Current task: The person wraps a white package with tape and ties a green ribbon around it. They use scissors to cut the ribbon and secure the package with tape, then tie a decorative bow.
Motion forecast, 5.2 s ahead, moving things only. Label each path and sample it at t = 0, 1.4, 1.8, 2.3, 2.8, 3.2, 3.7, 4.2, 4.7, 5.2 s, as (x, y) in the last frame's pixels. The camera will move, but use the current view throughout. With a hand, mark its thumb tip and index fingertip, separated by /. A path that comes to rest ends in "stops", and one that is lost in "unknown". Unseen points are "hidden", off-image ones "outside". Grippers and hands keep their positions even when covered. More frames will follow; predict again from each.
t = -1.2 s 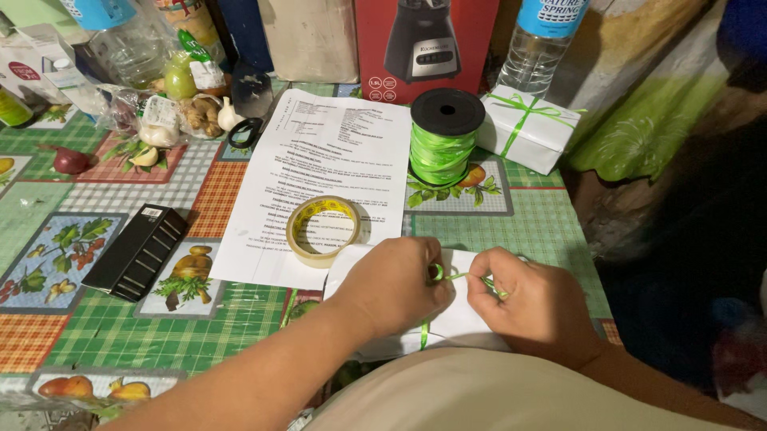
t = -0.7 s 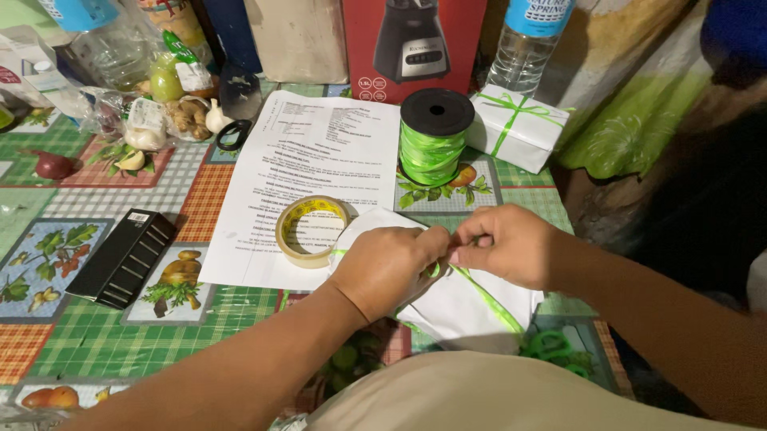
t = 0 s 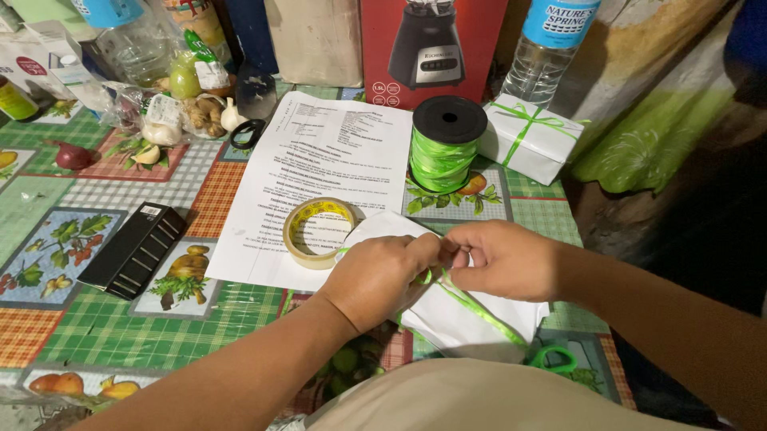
length of green ribbon: (443, 278) (440, 262) (433, 281) (430, 270) (431, 242) (431, 262) (432, 263) (428, 267) (429, 274) (425, 278)
left hand: (430, 277)/(425, 260) (423, 276)/(422, 266) (434, 225)/(435, 210) (460, 191)/(453, 198) (431, 304)/(428, 262) (425, 266)/(418, 256) (425, 264)/(420, 268) (426, 267)/(415, 278) (404, 249)/(407, 250) (391, 202)/(374, 173)
right hand: (452, 285)/(445, 271) (462, 239)/(456, 249) (436, 269)/(423, 261) (433, 258)/(416, 269) (432, 252)/(439, 251) (435, 255)/(443, 253) (441, 266)/(451, 260) (436, 278)/(437, 268) (453, 315)/(452, 304) (478, 273)/(478, 265)

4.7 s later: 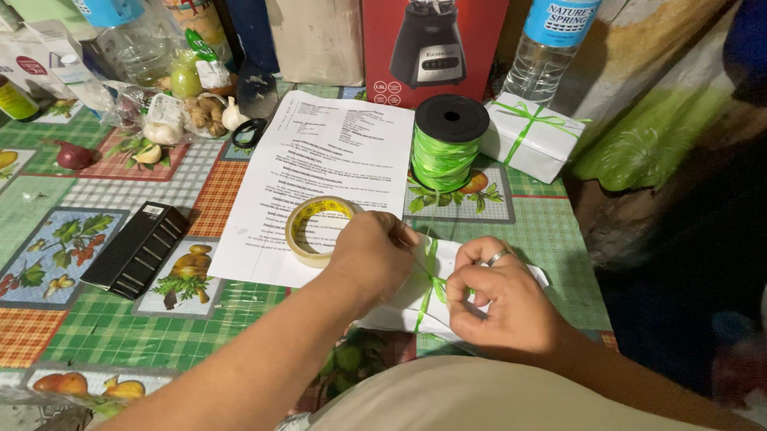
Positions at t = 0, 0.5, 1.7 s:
white paper-wrapped package: (434, 287) (433, 292) (426, 264)
length of green ribbon: (431, 275) (427, 279) (444, 238)
left hand: (406, 250)/(409, 252) (393, 203)/(375, 175) (415, 235)/(410, 229)
right hand: (455, 316)/(455, 305) (480, 274)/(480, 266) (469, 240)/(470, 246)

